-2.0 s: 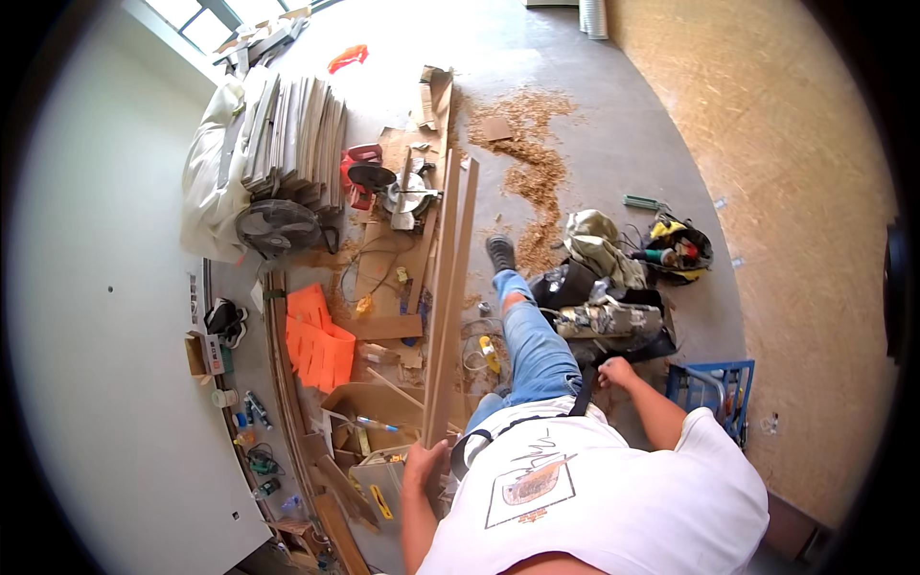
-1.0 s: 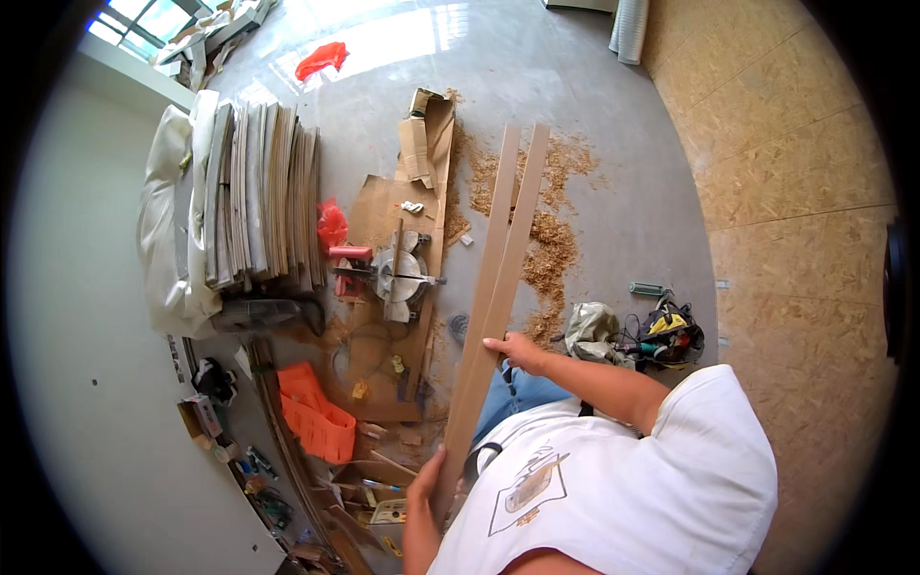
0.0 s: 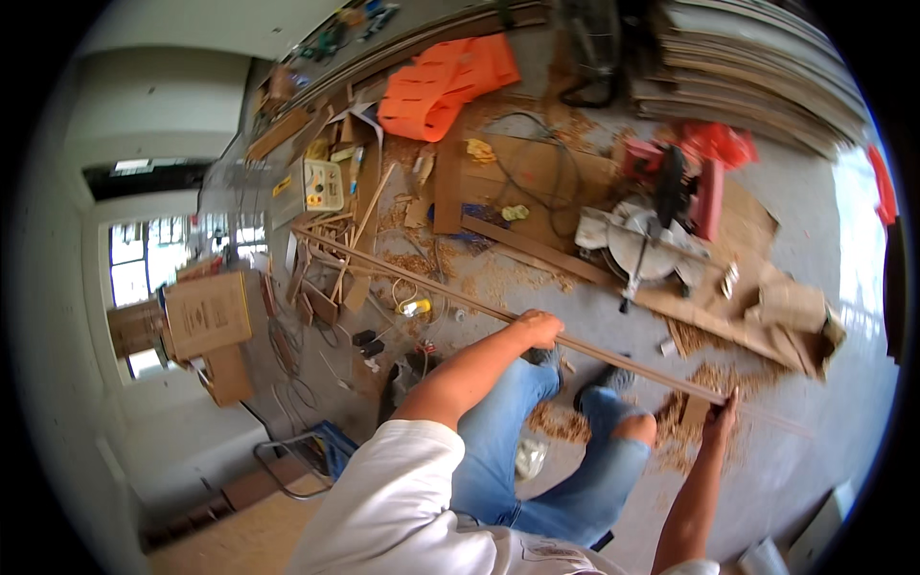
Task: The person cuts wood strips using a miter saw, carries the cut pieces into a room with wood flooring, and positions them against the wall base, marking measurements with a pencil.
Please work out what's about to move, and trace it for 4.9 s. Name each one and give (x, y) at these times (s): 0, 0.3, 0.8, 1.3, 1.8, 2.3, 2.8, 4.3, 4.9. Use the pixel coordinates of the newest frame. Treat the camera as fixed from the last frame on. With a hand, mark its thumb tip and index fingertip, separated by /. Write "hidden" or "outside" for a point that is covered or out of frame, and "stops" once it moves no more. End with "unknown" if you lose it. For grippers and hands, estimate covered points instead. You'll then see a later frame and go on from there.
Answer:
long brown wood strip: (532, 325) (527, 305) (547, 310) (564, 315) (556, 315) (547, 315) (531, 291) (532, 247) (546, 242)
long brown wood strip: (532, 332) (530, 310) (545, 318) (564, 320) (556, 325) (551, 335) (559, 317) stops
short wood offcut: (681, 252) (681, 252) (681, 252) (681, 252) (682, 243) (697, 317) (693, 357) (690, 348) (690, 348)
left hand: (548, 343)/(555, 333) (517, 312)/(522, 303) (454, 305)/(452, 291) (556, 326)/(557, 311) (548, 329)/(537, 326) (541, 336)/(538, 330) (530, 298)/(527, 285) (590, 236)/(599, 216) (606, 229)/(627, 221)
right hand: (736, 390)/(723, 394) (714, 338)/(704, 341) (664, 330)/(656, 335) (632, 323)/(621, 329) (711, 261)/(719, 257) (722, 347)/(725, 345) (688, 350)/(691, 346) (677, 275)/(674, 297) (650, 272)/(642, 285)

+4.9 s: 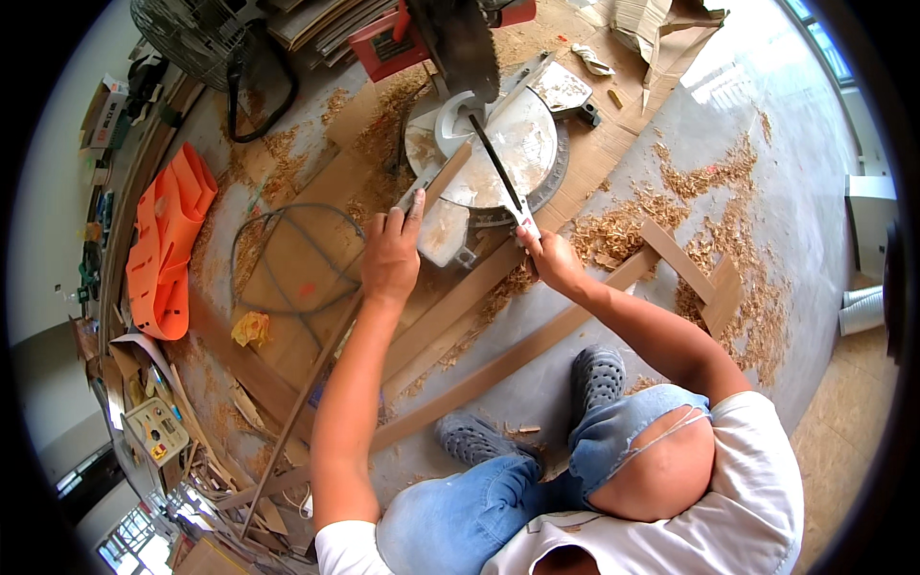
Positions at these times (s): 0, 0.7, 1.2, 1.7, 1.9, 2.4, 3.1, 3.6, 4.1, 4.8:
long brown wood strip: (341, 331) (337, 334) (340, 329) (334, 335) (337, 335) (336, 333) (338, 333) (337, 348) (330, 347) (326, 353)
red and silver miter saw: (471, 122) (473, 125) (476, 125) (480, 119) (481, 116) (466, 114) (500, 106) (492, 113) (488, 132) (498, 123)
left hand: (406, 232)/(422, 193) (414, 224)/(428, 186) (410, 226)/(434, 188) (411, 224)/(432, 185) (415, 225)/(437, 188) (407, 217)/(432, 179) (429, 208)/(452, 167) stops
right hand: (520, 228)/(527, 252) (525, 232)/(514, 260) (510, 239)/(508, 254) (479, 260)/(484, 269) (491, 257)/(498, 271) outside outside outside (582, 66)/(601, 43) (588, 81)/(604, 63)

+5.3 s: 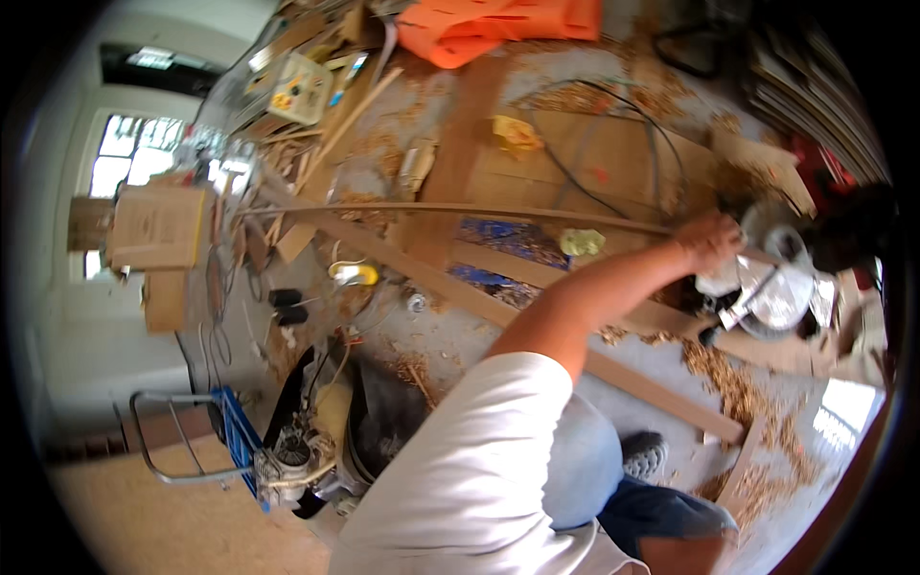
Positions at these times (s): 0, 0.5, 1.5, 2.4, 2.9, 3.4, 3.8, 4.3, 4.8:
long brown wood strip: (467, 210) (515, 226) (529, 234) (500, 324) (494, 327) (497, 331) (514, 348) (519, 394) (525, 395)
long brown wood strip: (489, 308) (489, 308) (489, 308) (489, 308) (489, 308) (615, 380) (581, 378) (649, 398) (651, 374)
short wood offcut: (742, 463) (742, 463) (742, 463) (705, 468) (708, 480) stops
red and silver miter saw: (802, 264) (799, 260) (782, 244) stops
left hand: (720, 252)/(729, 241) (676, 246)/(674, 234) (570, 256)/(571, 224) (502, 342)/(521, 320) (500, 347)/(512, 329) (495, 345)/(508, 330) (517, 361)/(532, 345) (529, 418)/(547, 400) (505, 347)/(517, 313)

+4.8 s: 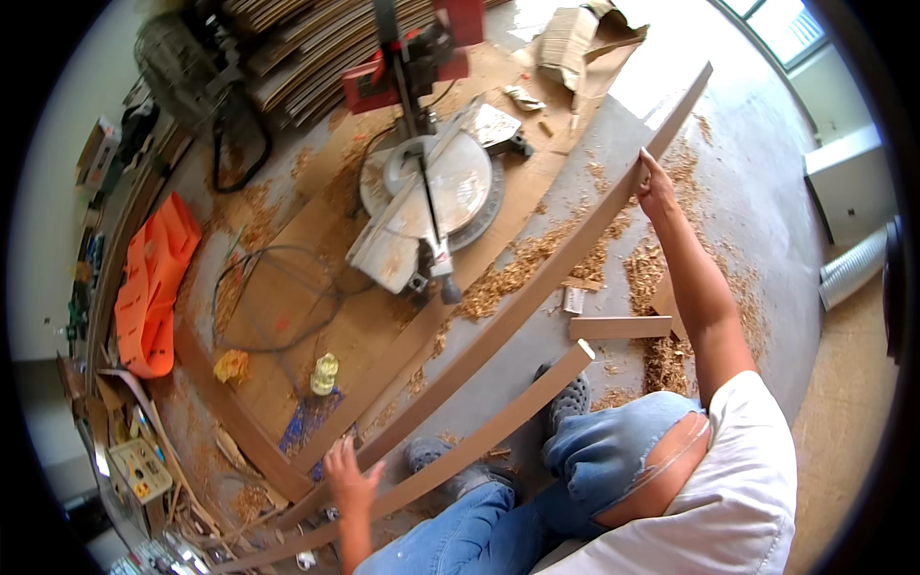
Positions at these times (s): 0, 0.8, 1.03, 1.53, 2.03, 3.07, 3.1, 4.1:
long brown wood strip: (496, 333) (506, 255) (502, 231) (511, 223) (520, 169) (520, 131) (522, 129) (490, 130)
red and silver miter saw: (421, 155) (421, 155) (421, 155) (421, 155) (421, 155) (405, 173) (405, 173) (391, 184)
left hand: (384, 468)/(357, 445) (399, 443)/(379, 442) (407, 412)/(389, 413) (416, 385)/(403, 384) (434, 345)/(422, 344) (423, 327)/(425, 329) (418, 330)/(420, 332) (465, 399)/(454, 385)
right hand: (639, 153)/(639, 163) (588, 119)/(583, 126) (531, 157)/(531, 169) (553, 132)/(545, 139) (540, 120)/(534, 140) (541, 96)/(537, 121) (540, 94)/(537, 120) (490, 141)/(482, 127)

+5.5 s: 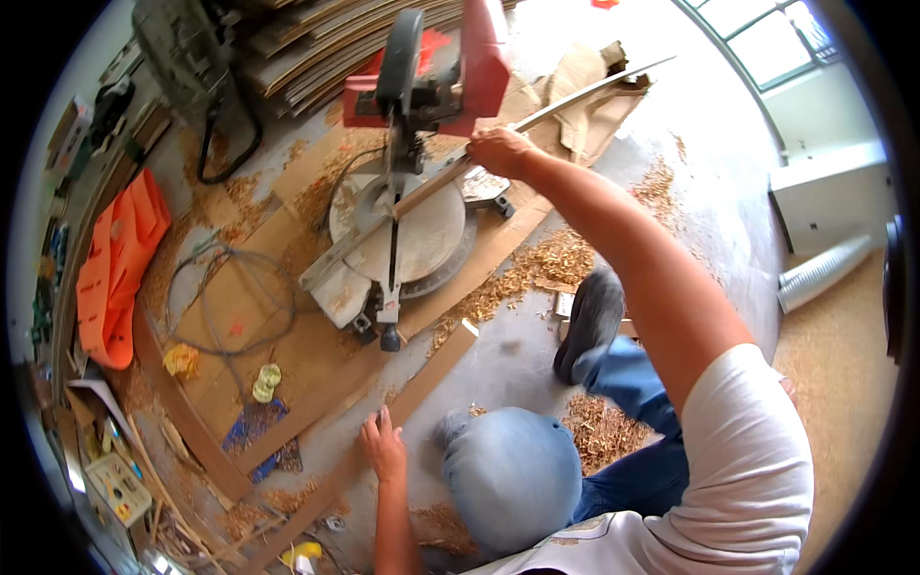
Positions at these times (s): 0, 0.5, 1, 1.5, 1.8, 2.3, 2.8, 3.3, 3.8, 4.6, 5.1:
long brown wood strip: (520, 126) (532, 119) (523, 125) (519, 125) (528, 122) (532, 124) (527, 122) (547, 114) (564, 104) (521, 126) (533, 121)
red and silver miter saw: (402, 187) (402, 187) (402, 187) (402, 187) (402, 187) (402, 187) (414, 207) (447, 232) (391, 190) (403, 204) (452, 190)
left hand: (403, 429)/(389, 405) (401, 426)/(389, 404) (402, 428)/(390, 405) (393, 427)/(383, 408) (235, 368)/(230, 340) outside (531, 63)/(502, 35) (510, 113)/(463, 46) (513, 153)/(480, 97) (483, 287)/(467, 234) (509, 46)/(499, 44)
right hand: (483, 155)/(484, 151) (483, 152)/(486, 150) (489, 155)/(484, 150) (479, 156)/(475, 149) (477, 158)/(473, 151) (482, 155)/(479, 148) (473, 153)/(468, 150) (486, 146)/(472, 146) (496, 150)/(482, 149) (491, 150)/(480, 151) (474, 148)/(468, 135)

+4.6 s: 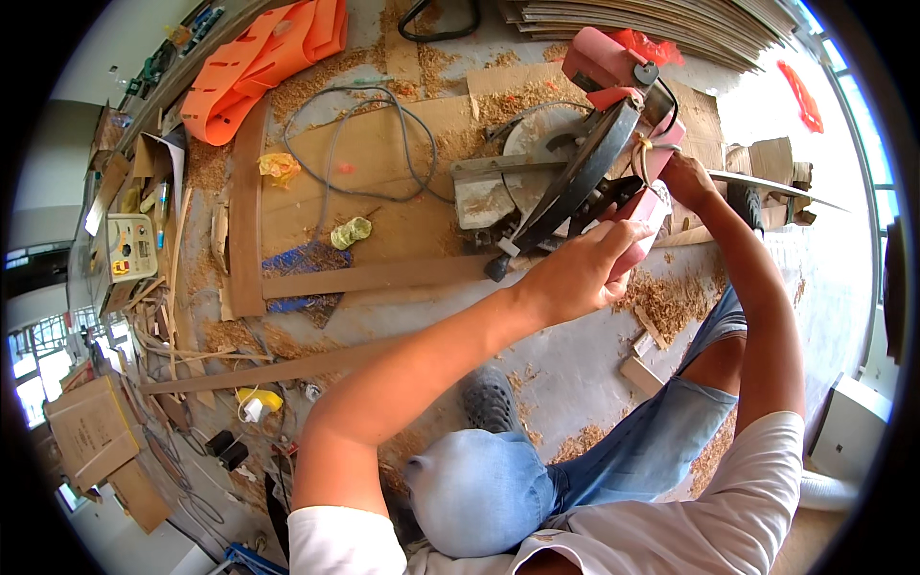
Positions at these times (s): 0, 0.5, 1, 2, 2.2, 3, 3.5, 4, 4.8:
long brown wood strip: (331, 362) (331, 362) (331, 362) (331, 362) (331, 362) (417, 366) (428, 362) (460, 374) hidden
long brown wood strip: (704, 174) (719, 177) (740, 226) (679, 346) (671, 359) (718, 343) (718, 343) (764, 322) hidden
short wood offcut: (643, 378) (643, 378) (643, 378) (643, 378) (646, 380) (656, 389) (669, 410) (683, 333) (831, 378)
medium brown wood strip: (377, 276) (377, 276) (377, 276) (377, 276) (380, 281) (377, 348) (385, 352) (408, 364) (363, 499)
red and silver miter saw: (575, 165) (622, 184) (611, 171) (580, 156) stops
left hand: (625, 275)/(648, 224) (752, 111)/(741, 102) (785, 90)/(773, 76) (369, 281)/(373, 260) (366, 281)/(371, 268) (374, 358)/(378, 328) (370, 369)/(376, 336) (371, 368)/(380, 338) (300, 532)/(284, 476)
right hand: (667, 175)/(657, 169) (658, 164)/(660, 150) (709, 231)/(717, 218) (630, 363)/(635, 348) (614, 378)/(619, 362) (646, 391)/(660, 377) (665, 406)/(674, 409) (694, 321)/(682, 319) (849, 358)/(828, 356)

